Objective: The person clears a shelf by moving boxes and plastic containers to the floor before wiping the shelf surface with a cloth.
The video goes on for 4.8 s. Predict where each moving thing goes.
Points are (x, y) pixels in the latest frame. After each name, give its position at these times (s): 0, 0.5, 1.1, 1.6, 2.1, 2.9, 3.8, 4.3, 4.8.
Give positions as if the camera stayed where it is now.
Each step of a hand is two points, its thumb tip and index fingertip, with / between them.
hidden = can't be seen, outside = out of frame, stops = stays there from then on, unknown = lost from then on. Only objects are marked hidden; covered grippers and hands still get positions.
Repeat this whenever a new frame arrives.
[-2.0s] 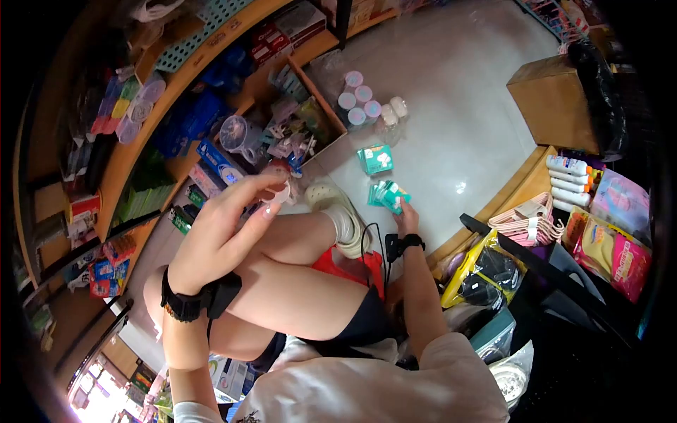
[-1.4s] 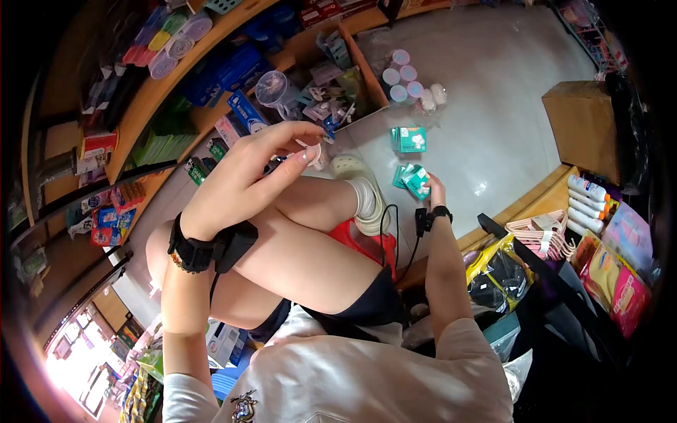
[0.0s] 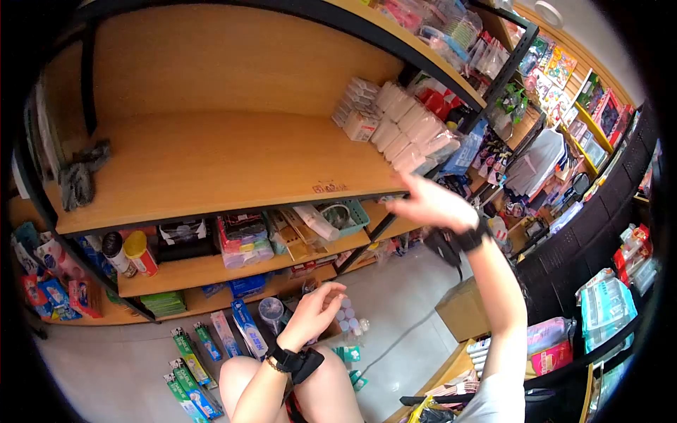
bundle of small white boxes: (361, 125) (355, 127) (356, 129) (368, 284) (398, 324) (397, 347) (405, 368) (407, 375) (367, 397)
left hand: (341, 298)/(343, 289) (328, 297)/(330, 288) (324, 289)/(326, 281) (337, 297)/(346, 261) (397, 309)/(399, 299) (394, 325)/(390, 323) (388, 399)/(384, 395) outside (337, 380)/(334, 359)
right hand: (395, 206)/(395, 174) (346, 124)/(364, 109) (353, 114)/(362, 110) (375, 305)/(393, 274) (406, 332)/(419, 319) (415, 354)/(416, 341) (482, 274)/(475, 245) (421, 373)/(417, 372) (369, 392)/(376, 389)

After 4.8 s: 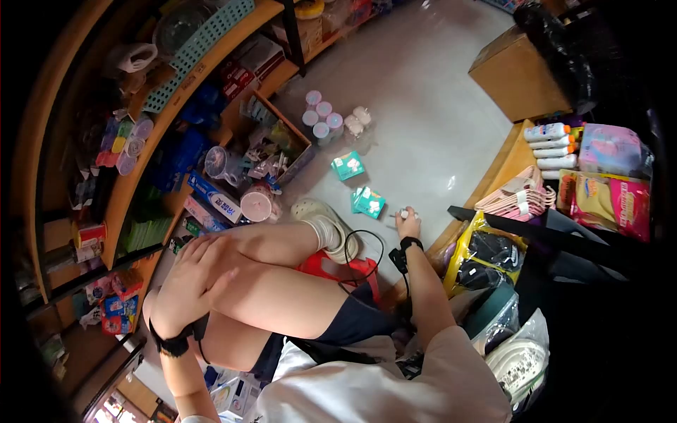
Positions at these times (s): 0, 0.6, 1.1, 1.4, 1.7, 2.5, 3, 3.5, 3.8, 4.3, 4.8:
stack of teal packets: (368, 202) (368, 202) (370, 201) (368, 201) (366, 201) (341, 194) (336, 191) (323, 180) (317, 177) (310, 179) (310, 179)
left hand: (229, 277)/(222, 236) (254, 301)/(219, 251) (251, 285)/(222, 247) (218, 262)/(215, 253) (218, 261)/(216, 251) (209, 260)/(208, 256) (201, 265)/(201, 260) (199, 266)/(199, 262) (199, 268)/(199, 261) (217, 271)/(213, 250) (98, 165)/(99, 144)
right hand: (396, 215)/(406, 208) (387, 210)/(399, 201) (371, 201)/(373, 196) (371, 203)/(370, 201) (369, 206)/(368, 203) (343, 198)/(341, 196) (342, 193)/(339, 190) (331, 183)/(329, 181) (321, 179)/(320, 180) (349, 185)/(345, 195) unknown

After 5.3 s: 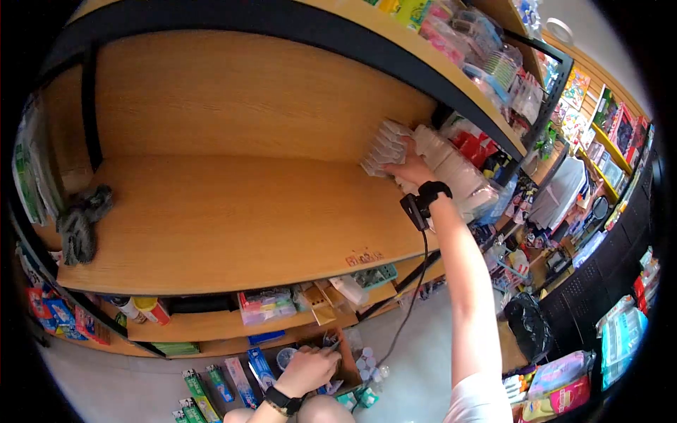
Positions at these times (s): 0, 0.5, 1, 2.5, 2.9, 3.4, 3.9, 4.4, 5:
tall stack of clear floss pick boxes: (391, 141) (386, 140) (392, 139) outside outside outside (274, 422) (268, 402) (277, 399)
left hand: (334, 365)/(337, 357) (324, 364)/(329, 353) (343, 372)/(341, 366) outside outside outside outside/(263, 404) outside/(250, 404) (242, 411)/(254, 395)
right hand: (383, 168)/(405, 137) (375, 148)/(401, 125) (384, 147)/(406, 122) outside/(416, 418) outside outside/(395, 410) (389, 200)/(409, 163) (366, 168)/(389, 147) (366, 168)/(384, 150)

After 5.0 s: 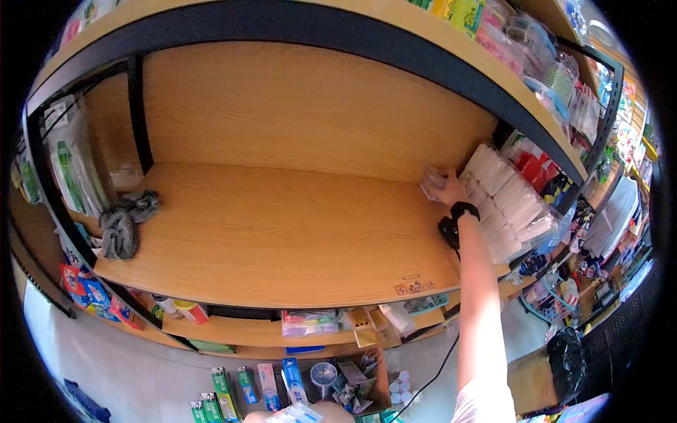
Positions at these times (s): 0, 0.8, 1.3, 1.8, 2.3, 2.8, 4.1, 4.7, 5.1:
tall stack of clear floss pick boxes: (295, 416) outside outside (263, 416) (199, 395) (157, 406) (165, 403) (212, 417) outside
short stack of clear floss pick boxes: (435, 183) (445, 237) (428, 417) outside outside outside outside outside outside
left hand: (257, 419)/(274, 406) outside outside outside outside/(236, 415) outside outside/(236, 422) outside outside
right hand: (425, 189)/(445, 169) (436, 255)/(458, 220) outside/(439, 410) outside outside outside outside outside outside

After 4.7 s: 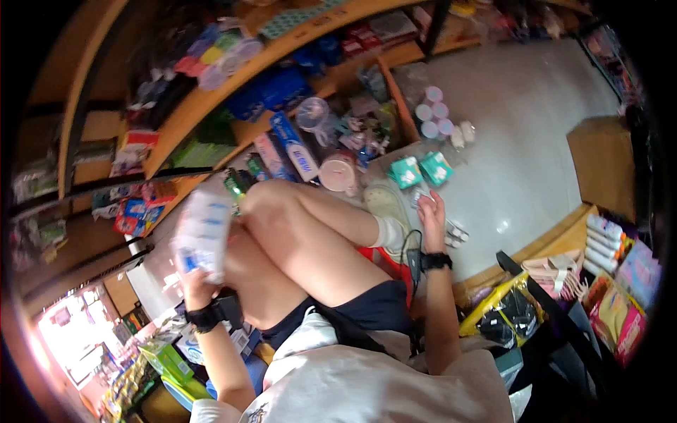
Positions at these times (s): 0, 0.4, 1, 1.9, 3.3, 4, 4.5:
tall stack of clear floss pick boxes: (203, 233) (255, 295) (440, 211) (427, 206) stops
left hand: (196, 267)/(194, 230) (265, 323)/(259, 271) (191, 293)/(201, 291) (190, 275)/(201, 276) (200, 285)/(215, 286) (206, 284)/(220, 286) (210, 282)/(225, 282)
right hand: (422, 202)/(430, 192) (291, 329)/(261, 248) (449, 215)/(450, 211) (437, 209)/(439, 204) unknown

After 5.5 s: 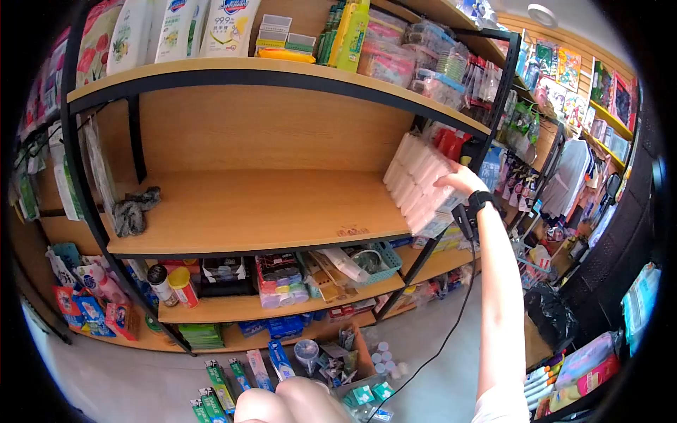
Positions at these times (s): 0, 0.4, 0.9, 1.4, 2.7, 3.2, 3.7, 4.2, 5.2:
large plastic-wrapped white multipack: (429, 192) (435, 202) (507, 342) (493, 399) outside hidden hidden hidden hidden

